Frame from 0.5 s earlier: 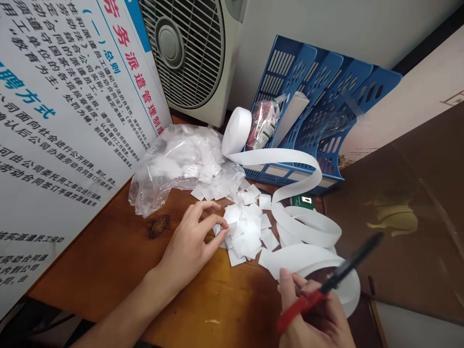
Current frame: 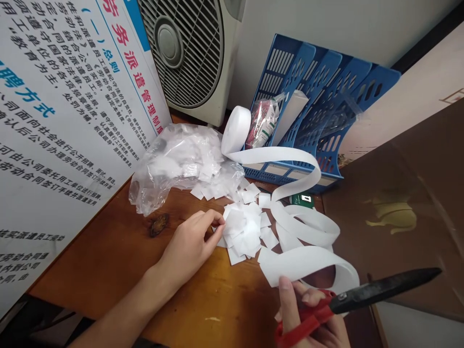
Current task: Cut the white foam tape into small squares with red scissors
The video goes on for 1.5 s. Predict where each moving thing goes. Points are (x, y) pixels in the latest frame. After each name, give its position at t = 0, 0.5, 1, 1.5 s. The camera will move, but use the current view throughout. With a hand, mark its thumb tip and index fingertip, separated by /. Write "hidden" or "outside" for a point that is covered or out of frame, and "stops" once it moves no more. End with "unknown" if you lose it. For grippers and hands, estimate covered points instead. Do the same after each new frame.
red-handled scissors: (336, 304) (329, 300) (324, 296) (322, 295)
left hand: (218, 227)/(222, 229) (215, 238)/(228, 227) (214, 234)/(222, 233) (209, 234)/(214, 238)
right hand: (286, 283)/(300, 306) (285, 282)/(299, 301) (273, 279)/(290, 298) (275, 278)/(291, 298)

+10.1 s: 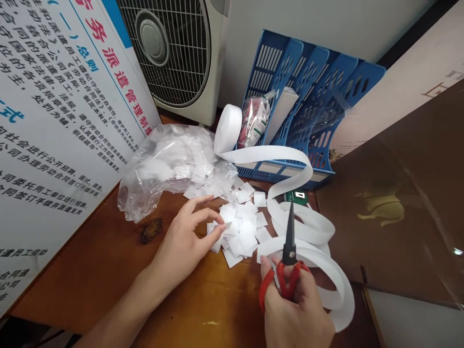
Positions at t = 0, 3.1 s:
red-handled scissors: (289, 256) (314, 299)
long white foam tape strip: (301, 249) (285, 266)
left hand: (221, 224)/(222, 228) (246, 269)/(248, 262)
right hand: (267, 259)/(282, 274) (255, 281)/(273, 310)

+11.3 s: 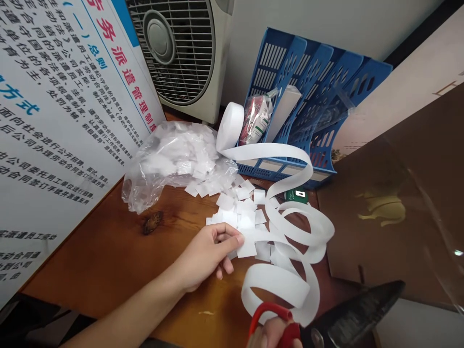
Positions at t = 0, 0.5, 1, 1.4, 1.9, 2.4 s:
red-handled scissors: hidden hidden (321, 303) (312, 302) (313, 297) (316, 303)
long white foam tape strip: (283, 242) (277, 242) (290, 270) (288, 267) (287, 270) (288, 272)
small white tape square: (246, 247) (249, 256) (248, 284) (246, 275) stops
left hand: (249, 236)/(240, 243) (244, 246)/(237, 256) (245, 277)/(239, 288) (241, 265)/(235, 274) (242, 263)/(241, 271) (249, 269)/(251, 270)

